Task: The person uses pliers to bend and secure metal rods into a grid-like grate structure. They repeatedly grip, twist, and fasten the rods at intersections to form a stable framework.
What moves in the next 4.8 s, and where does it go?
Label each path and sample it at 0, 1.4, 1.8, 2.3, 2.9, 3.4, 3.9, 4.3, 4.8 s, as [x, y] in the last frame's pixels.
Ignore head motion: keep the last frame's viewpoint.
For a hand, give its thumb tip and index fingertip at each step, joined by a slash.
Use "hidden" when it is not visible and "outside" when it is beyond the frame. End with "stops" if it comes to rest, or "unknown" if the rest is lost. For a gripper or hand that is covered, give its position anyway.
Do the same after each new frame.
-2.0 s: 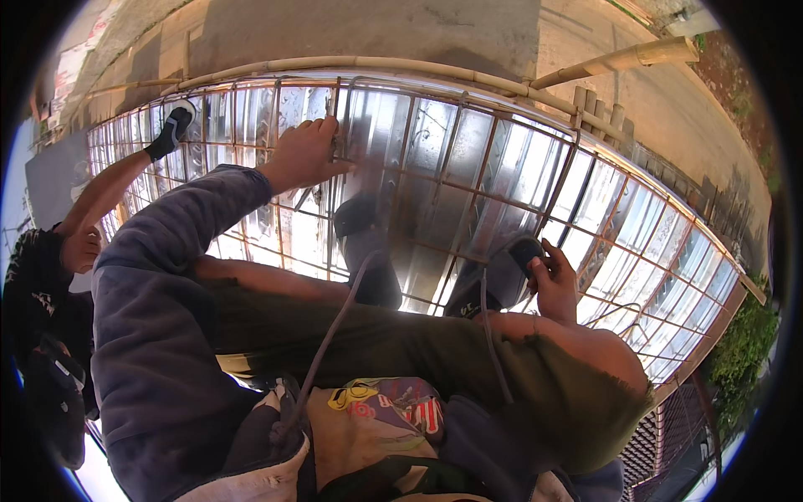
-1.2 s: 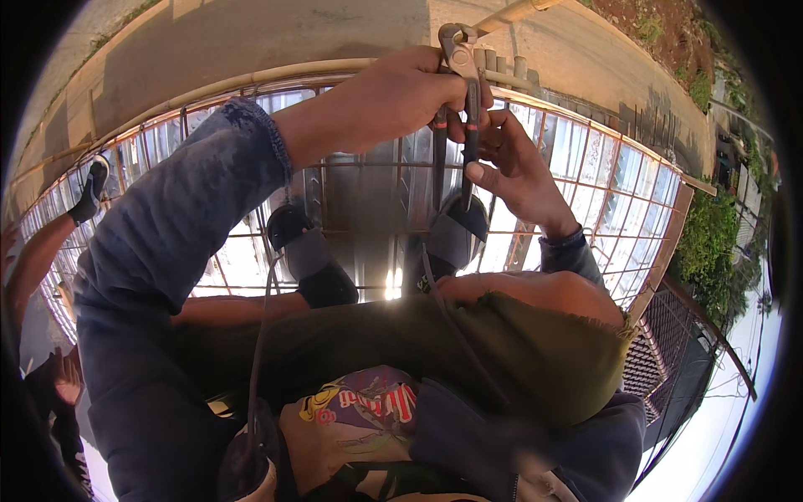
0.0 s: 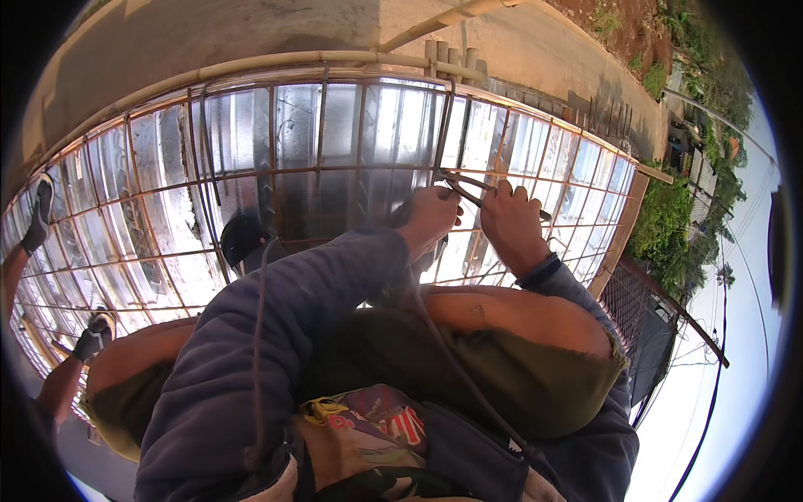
black-handled metal pliers: [479, 191] [487, 201] [487, 196] [485, 197] [482, 187] [483, 187] [479, 194] [487, 205] [463, 220]
left hand: [460, 193]/[462, 202] [490, 211]/[498, 193] [488, 202]/[492, 189] [497, 215]/[499, 203] [502, 201]/[496, 203] [503, 213]/[502, 204] [492, 212]/[496, 195] [496, 224]/[506, 208] [426, 165]/[442, 150]
right hand: [494, 207]/[499, 207] [482, 230]/[484, 225] [504, 224]/[511, 192] [508, 224]/[516, 214] [515, 212]/[516, 207] [508, 239]/[519, 226] [510, 213]/[520, 198] [493, 232]/[504, 239] [469, 256]/[458, 263]

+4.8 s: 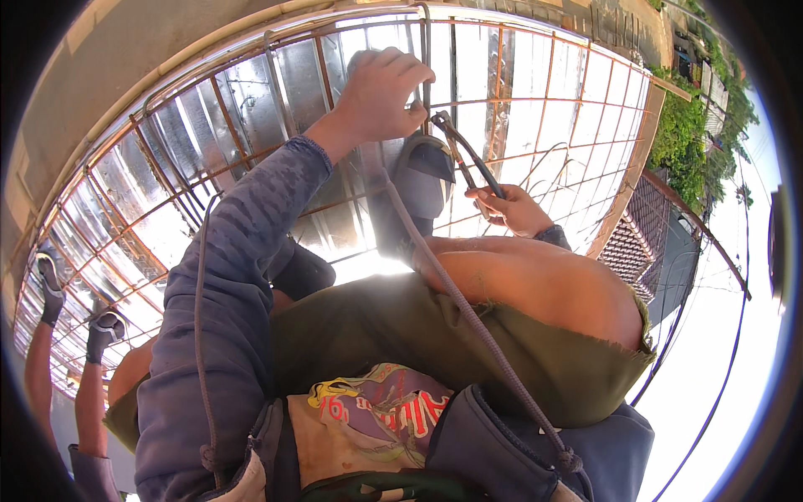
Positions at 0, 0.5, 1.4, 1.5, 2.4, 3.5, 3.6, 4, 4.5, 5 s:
black-handled metal pliers: [467, 156] [454, 155] [480, 143] stops
short piece of tie wire: hidden hidden [434, 118] [421, 115] [410, 108] [430, 104] [426, 106] [430, 119] [427, 107] [421, 130]
left hand: [412, 105]/[428, 85] [411, 114]/[409, 105] [414, 107]/[414, 100] [409, 102]/[408, 97] [405, 107]/[408, 102] [425, 117]/[429, 94] [424, 112]/[424, 92] [450, 103]/[444, 80] [419, 121]/[395, 119] [433, 103]/[426, 117]
right hand: [479, 194]/[470, 201] [474, 180]/[465, 183] [446, 130]/[441, 123] [434, 126]/[431, 119] [419, 110]/[415, 108] [440, 114]/[436, 109] [438, 119]/[436, 115] [420, 131]/[411, 129] [444, 104]/[443, 108] [424, 146]/[421, 143]

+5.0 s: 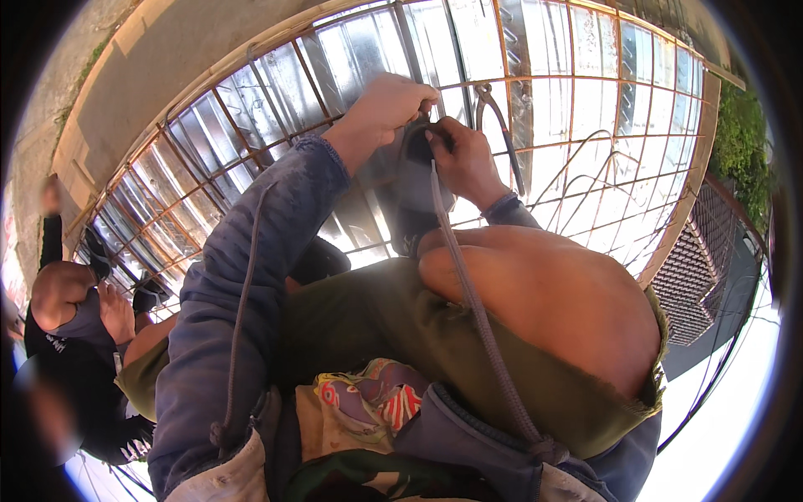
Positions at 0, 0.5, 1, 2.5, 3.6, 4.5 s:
black-handled metal pliers: [494, 131] [488, 126] [500, 136] [501, 135] [513, 76] [569, 112]
left hand: [436, 87]/[433, 104] [423, 104]/[420, 123] [436, 115]/[434, 119] [506, 128]/[511, 96] [540, 93]/[536, 72] [567, 83]/[544, 40]
right hand: [431, 134]/[432, 131] [473, 156]/[500, 139] [498, 162]/[515, 171] [506, 105]/[498, 130] [559, 79]/[556, 69] [559, 120]/[562, 97]

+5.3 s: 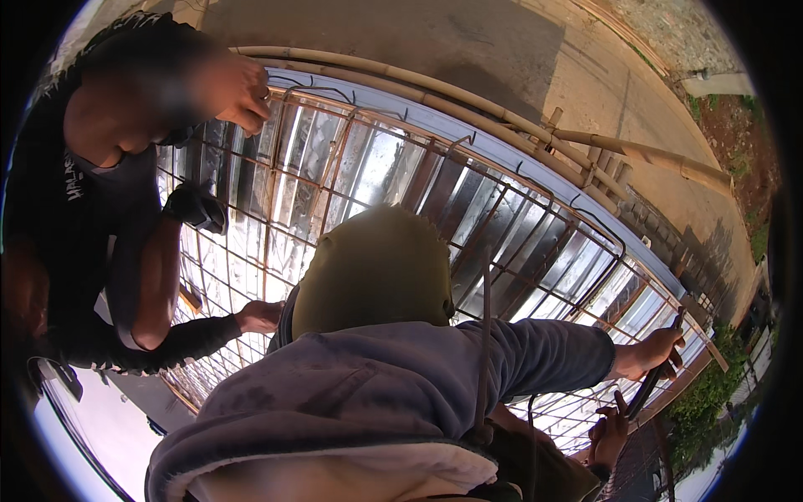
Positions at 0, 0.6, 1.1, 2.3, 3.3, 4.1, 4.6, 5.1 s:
black-handled metal pliers: [652, 370] [608, 338] [588, 363] [626, 324] [571, 310] stops
bent metal rod with hooked end: hidden [598, 390] [580, 367] [639, 350] [708, 349] [699, 360] [691, 345] [663, 285]
left hand: [678, 332]/[681, 344] [627, 314]/[615, 311] [586, 359]/[583, 348] [610, 307]/[622, 294] [703, 345]/[698, 341] [699, 261]/[698, 231] [684, 180]/[668, 202] [659, 235]/[649, 219]
right hand: [613, 407]/[616, 393] [594, 390]/[581, 394] [553, 392]/[554, 389] [635, 350]/[632, 350] [626, 381]/[615, 380] [690, 411]/[683, 402] [683, 414]/[677, 396] [661, 300]/[651, 294]

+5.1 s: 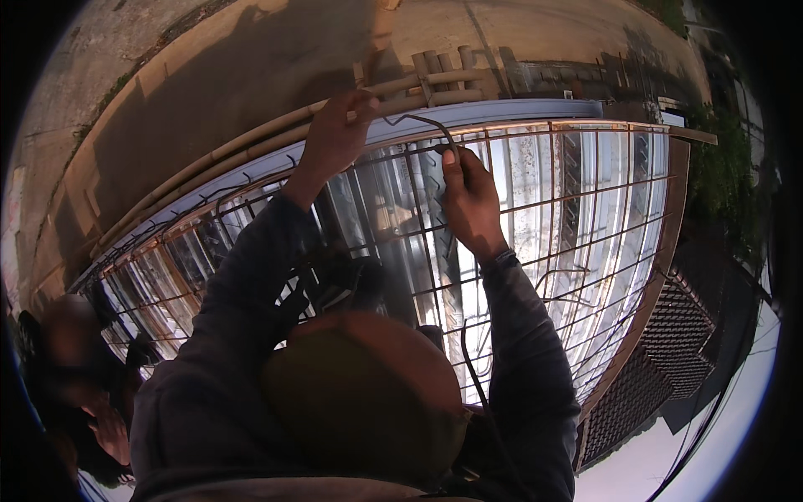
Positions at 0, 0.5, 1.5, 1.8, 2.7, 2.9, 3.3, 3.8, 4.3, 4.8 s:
bent metal rod with hooked end: [448, 138] [435, 152] [426, 357] [433, 377] [419, 365] [430, 365] [502, 167] [430, 160] [424, 175] [446, 165]
left hand: [371, 104]/[365, 100] [403, 178]/[402, 149] [350, 312]/[310, 255] [308, 317]/[256, 274] [246, 287]/[228, 289] [274, 269]/[249, 262] [368, 162]/[363, 148] [331, 296]/[331, 288] [394, 207]/[387, 191] [418, 205]/[404, 180]
right hand: [444, 161]/[440, 164] [435, 174]/[432, 165] [491, 388]/[516, 379] [488, 393]/[520, 387] [471, 394]/[497, 378] [488, 399]/[509, 392] [511, 188]/[500, 186] [429, 160]/[438, 136] [435, 191]/[432, 178] [446, 189]/[449, 184]

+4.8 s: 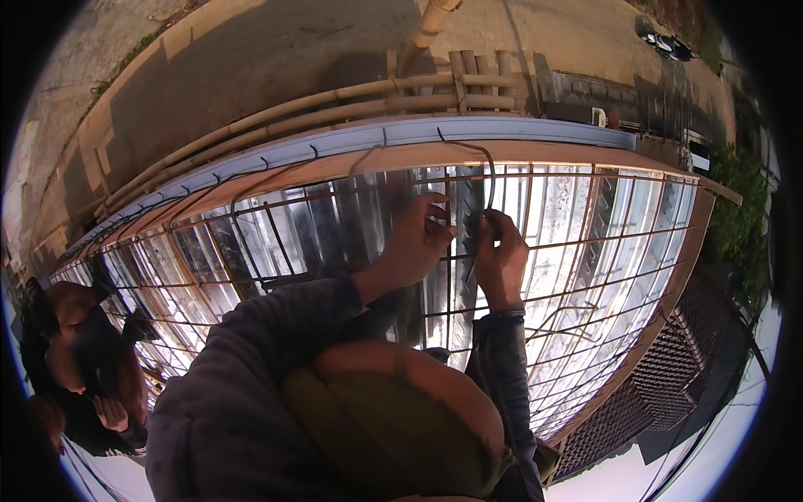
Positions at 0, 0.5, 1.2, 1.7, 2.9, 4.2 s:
bent metal rod with hooked end: [491, 195] [484, 192] [509, 199] [427, 367] [402, 381] [468, 203]
left hand: [455, 232]/[445, 201] [455, 230]/[445, 201] [442, 192]/[440, 170] [369, 359]/[361, 313] [322, 368]/[308, 357] [479, 213]/[467, 144]
right hand: [487, 221]/[489, 214] [482, 220]/[483, 211] [512, 224]/[495, 230] [474, 367]/[499, 353] [436, 384]/[476, 371] [461, 248]/[466, 243]

